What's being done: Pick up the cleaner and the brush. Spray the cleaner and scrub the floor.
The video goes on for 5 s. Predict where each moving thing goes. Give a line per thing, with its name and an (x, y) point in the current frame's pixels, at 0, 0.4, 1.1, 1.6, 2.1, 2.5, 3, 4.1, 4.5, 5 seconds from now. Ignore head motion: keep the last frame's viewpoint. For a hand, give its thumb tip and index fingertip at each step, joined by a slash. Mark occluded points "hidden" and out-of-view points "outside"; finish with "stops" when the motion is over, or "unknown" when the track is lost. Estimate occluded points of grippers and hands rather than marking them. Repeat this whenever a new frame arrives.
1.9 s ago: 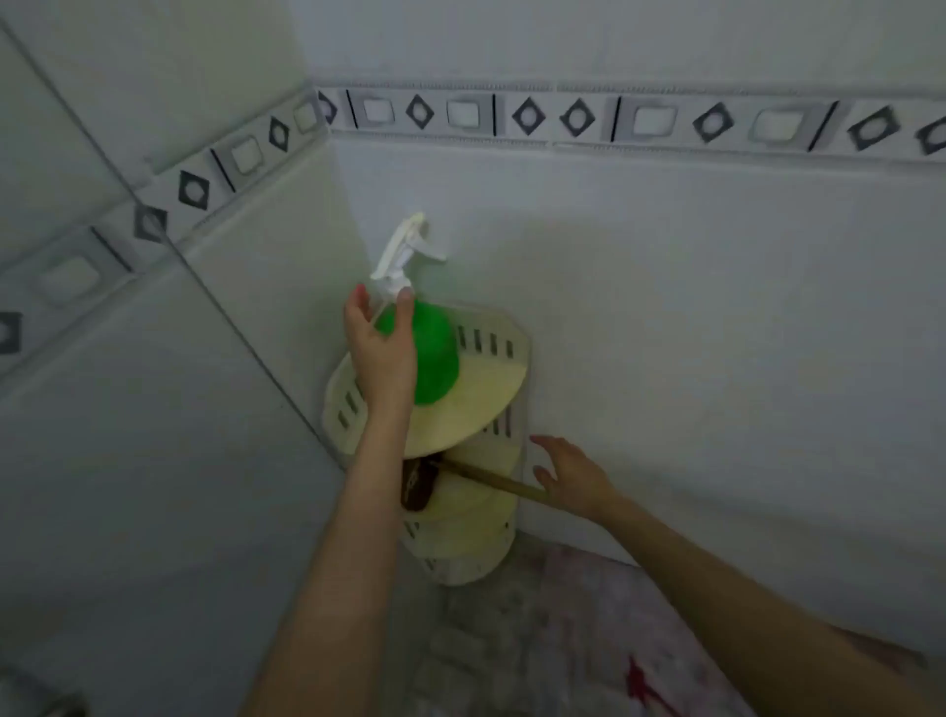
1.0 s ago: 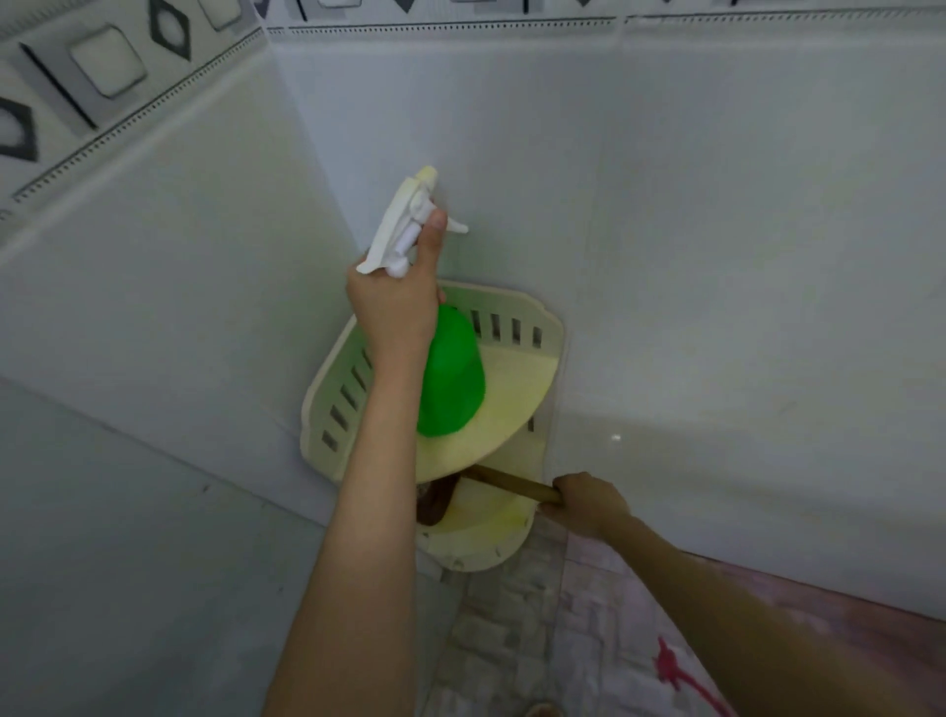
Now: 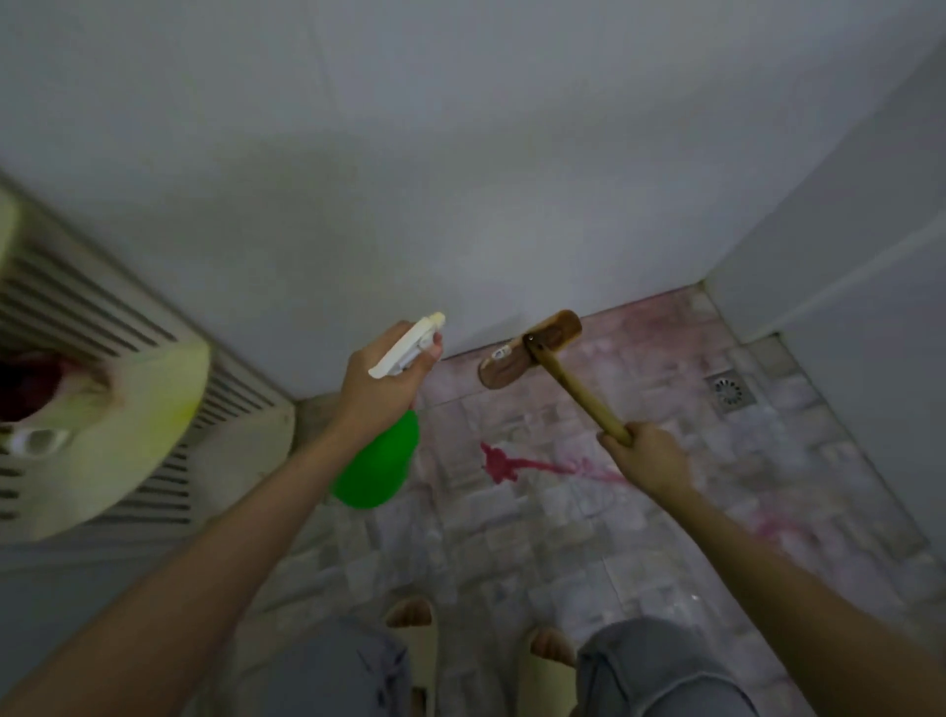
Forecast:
green spray bottle with white trigger: (386, 439) (403, 473) (397, 526) (404, 529) (419, 531) (403, 525) (411, 524) (383, 501) (371, 499) (359, 496)
wooden scrub brush with handle: (548, 364) (550, 385) (544, 411) (545, 417) (560, 426) (533, 430) (530, 483) (470, 407) (467, 405) (473, 384)
left hand: (435, 347)/(433, 347) (471, 421)/(467, 432) (465, 472)/(447, 491) (478, 473)/(455, 489) (498, 473)/(475, 492) (467, 463)/(460, 479) (459, 459)/(457, 476) (406, 426)/(415, 439) (390, 422)/(400, 432) (373, 418)/(385, 426)
right hand: (600, 433)/(618, 453) (584, 436)/(596, 449) (568, 457)/(576, 472) (567, 458)/(574, 471) (584, 458)/(587, 445) (561, 450)/(549, 429) (558, 496)/(537, 475) (496, 418)/(477, 398) (493, 436)/(485, 406) (477, 420)/(483, 397)

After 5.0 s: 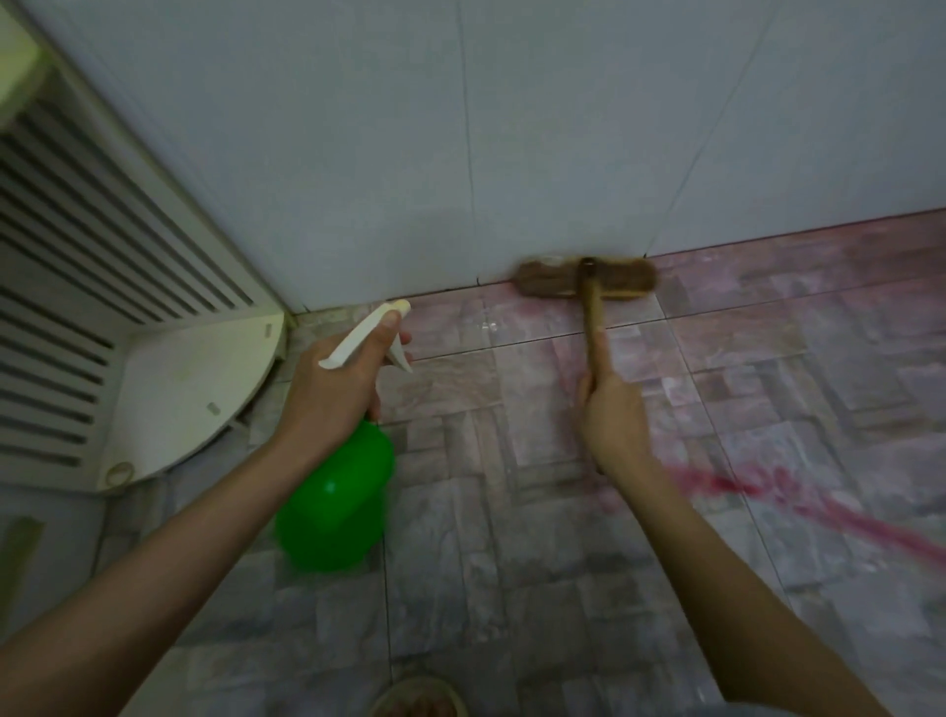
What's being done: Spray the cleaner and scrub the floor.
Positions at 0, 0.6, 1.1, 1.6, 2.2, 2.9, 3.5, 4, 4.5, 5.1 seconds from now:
green spray bottle with white trigger: (343, 464) (339, 467) (275, 510) (280, 562) (239, 618) (215, 640) (232, 610) (313, 551) (424, 515) (512, 557)
wooden scrub brush with handle: (590, 293) (567, 294) (554, 302) (440, 332) (428, 445) (401, 476) (405, 385) (543, 428) (610, 323) (782, 548)
left hand: (390, 306)/(412, 328) (370, 314)/(398, 340) (304, 341)/(335, 369) (310, 397)/(344, 420) (253, 436)/(297, 456) (217, 449)/(273, 459) (236, 428)/(288, 442) (341, 380)/(373, 400) (486, 355)/(506, 389) (628, 430)/(623, 462)
right hand: (585, 367)/(598, 328) (590, 371)/(595, 340) (547, 363)/(555, 339) (483, 391)/(451, 325) (481, 494)/(438, 446) (477, 533)/(425, 472) (466, 428)/(428, 380) (601, 482)/(550, 426) (652, 391)/(619, 323) (843, 670)/(808, 582)

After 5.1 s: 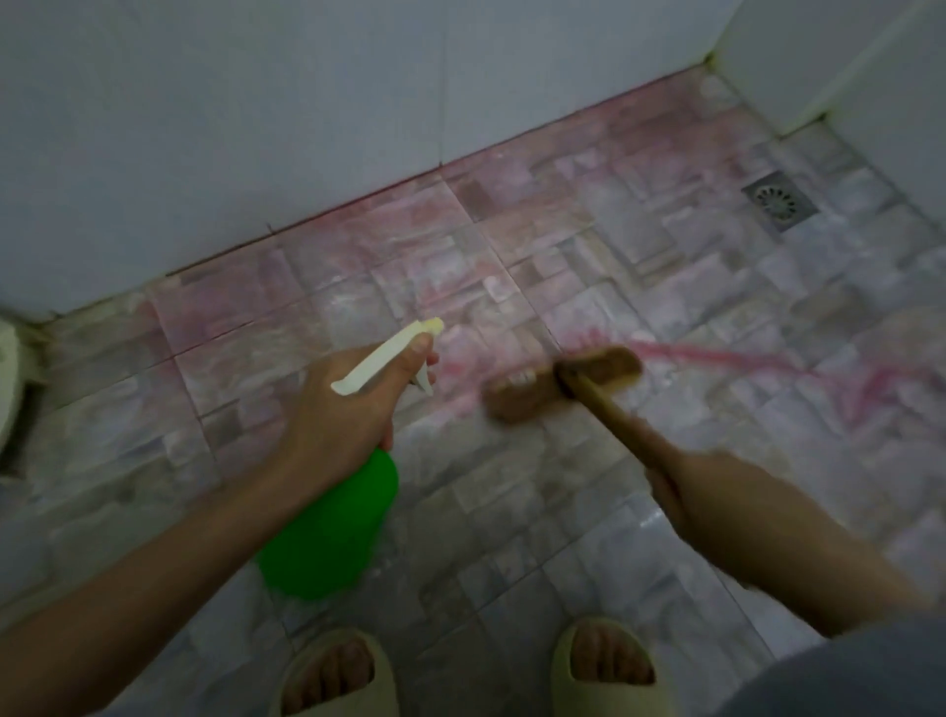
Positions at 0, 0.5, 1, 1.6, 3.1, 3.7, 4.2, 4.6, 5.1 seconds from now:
green spray bottle with white trigger: (343, 488) (433, 458) (521, 428) (537, 416) (397, 395) (354, 371) (342, 361) (322, 346) (305, 330)
wooden scrub brush with handle: (582, 389) (667, 343) (737, 389) (773, 407) (592, 315) (520, 195) (504, 196) (495, 199) (469, 175)
left hand: (418, 328)/(433, 362) (547, 324)/(539, 357) (650, 308)/(633, 350) (650, 299)/(644, 334) (453, 231)/(471, 273) (377, 212)/(408, 236) (361, 204)/(392, 236) (338, 188)/(370, 219) (318, 155)/(356, 191)
right hand: (637, 463)/(606, 408) (709, 417)/(697, 353) (756, 459)/(740, 399) (761, 493)/(794, 426) (620, 380)/(603, 298) (549, 259)/(530, 198) (539, 275)/(525, 219) (539, 274)/(516, 220) (512, 237)/(492, 182)

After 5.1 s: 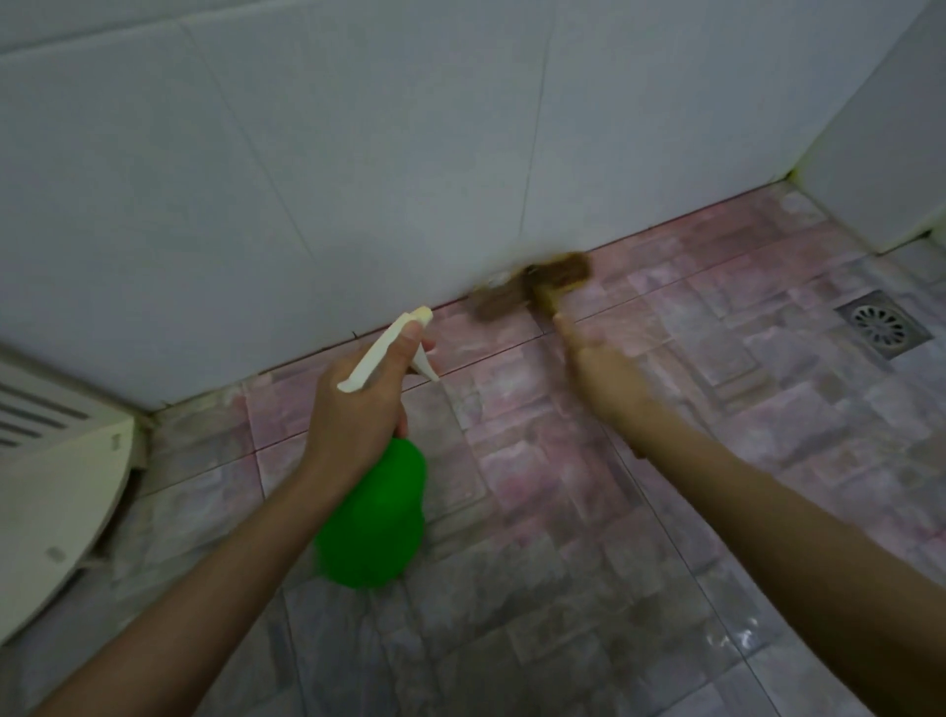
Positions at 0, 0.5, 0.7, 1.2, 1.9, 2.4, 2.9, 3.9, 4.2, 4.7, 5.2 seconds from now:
green spray bottle with white trigger: (381, 476) (394, 462) (397, 456) (401, 418) (520, 338) (655, 286) (683, 267) (663, 305) (658, 284) (682, 258) (698, 253)
wooden scrub brush with handle: (544, 296) (587, 276) (539, 293) (570, 274) (641, 251) (778, 195) (758, 202) (792, 198) (845, 235) (874, 239) (853, 207)
left hand: (413, 315)/(442, 341) (425, 306)/(455, 333) (442, 296)/(463, 325) (443, 258)/(465, 294) (618, 195)/(589, 259) (724, 153)/(721, 184) (744, 141)/(745, 167) (706, 171)/(717, 198) (758, 152)/(718, 206) (788, 136)/(745, 192) (781, 129)/(780, 160)
right hand: (584, 357)/(566, 303) (626, 338)/(608, 287) (593, 348)/(570, 298) (607, 322)/(588, 280) (695, 295)/(674, 260) (801, 229)/(784, 205) (807, 243)/(782, 213) (807, 244)/(796, 202) (807, 271)/(848, 234) (833, 268)/(883, 238) (819, 211)/(802, 219)

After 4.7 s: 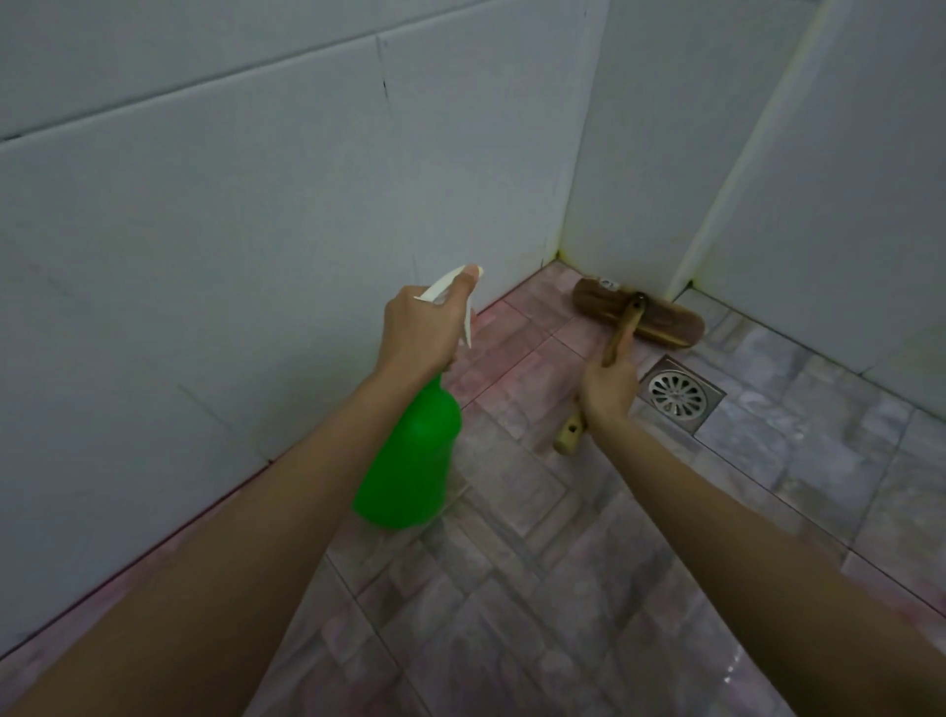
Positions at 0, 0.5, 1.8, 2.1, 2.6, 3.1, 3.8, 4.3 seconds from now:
green spray bottle with white trigger: (418, 417) (401, 434) (351, 451) (362, 460) (359, 459) (338, 499) outside outside
wooden scrub brush with handle: (630, 321) (599, 293) (553, 307) (542, 288) (545, 279) (470, 340) (394, 399) (283, 486)
left hand: (473, 265)/(467, 322) (438, 275)/(461, 302) (360, 291)/(392, 315) (367, 303)/(399, 321) (357, 300)/(391, 318) (335, 332)/(368, 340) (57, 582)/(127, 563) outside
right hand: (605, 357)/(638, 316) (574, 301)/(559, 315) (581, 336)/(579, 354) (584, 309)/(563, 282) (576, 299)/(559, 280) (507, 375)/(494, 345) (416, 434)/(405, 394) (294, 534)/(292, 476)

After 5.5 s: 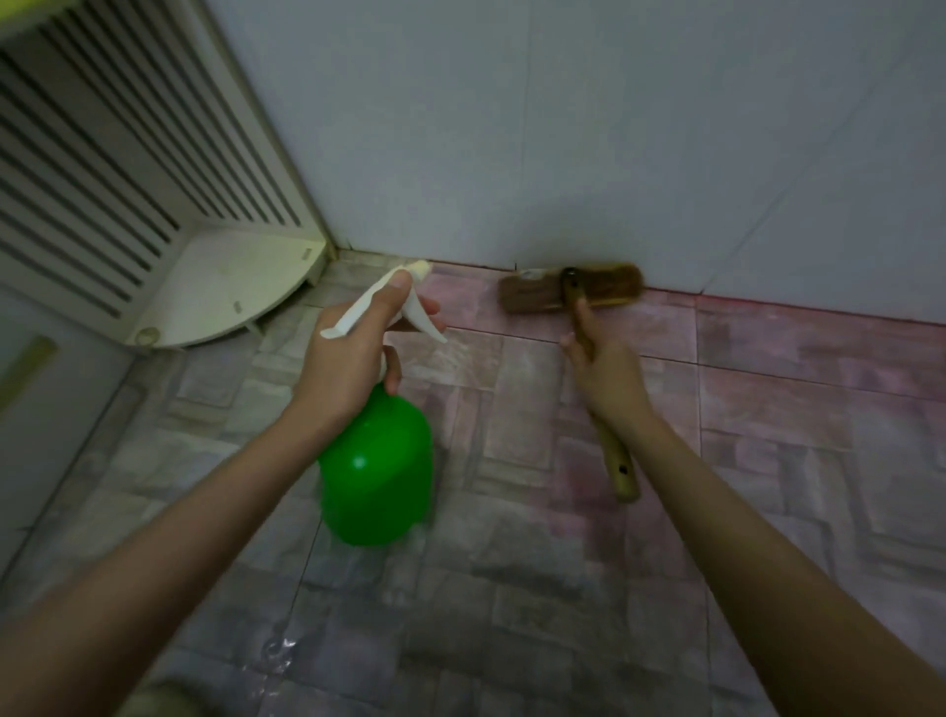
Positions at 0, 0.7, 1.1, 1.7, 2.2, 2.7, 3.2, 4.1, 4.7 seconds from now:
green spray bottle with white trigger: (380, 430) (208, 444) (188, 452) (155, 438) (96, 478) (126, 484) (68, 505) outside (65, 558)
wooden scrub brush with handle: (575, 299) (473, 352) (434, 331) (415, 284) (388, 291) (389, 285) (373, 303) (331, 454) (378, 430)
left hand: (398, 272)/(434, 304) (241, 286)/(293, 313) (224, 318)/(273, 358) (183, 301)/(233, 333) (125, 336)/(192, 367) (167, 345)/(214, 383) (108, 354)/(149, 382) (69, 423)/(77, 452) (126, 409)/(164, 433)
right hand: (567, 335)/(586, 295) (468, 388)/(480, 341) (421, 372)/(443, 337) (406, 311)/(428, 278) (379, 352)/(406, 314) (384, 339)/(406, 309) (373, 348)/(395, 314) (320, 536)/(343, 484) (362, 504)/(392, 459)

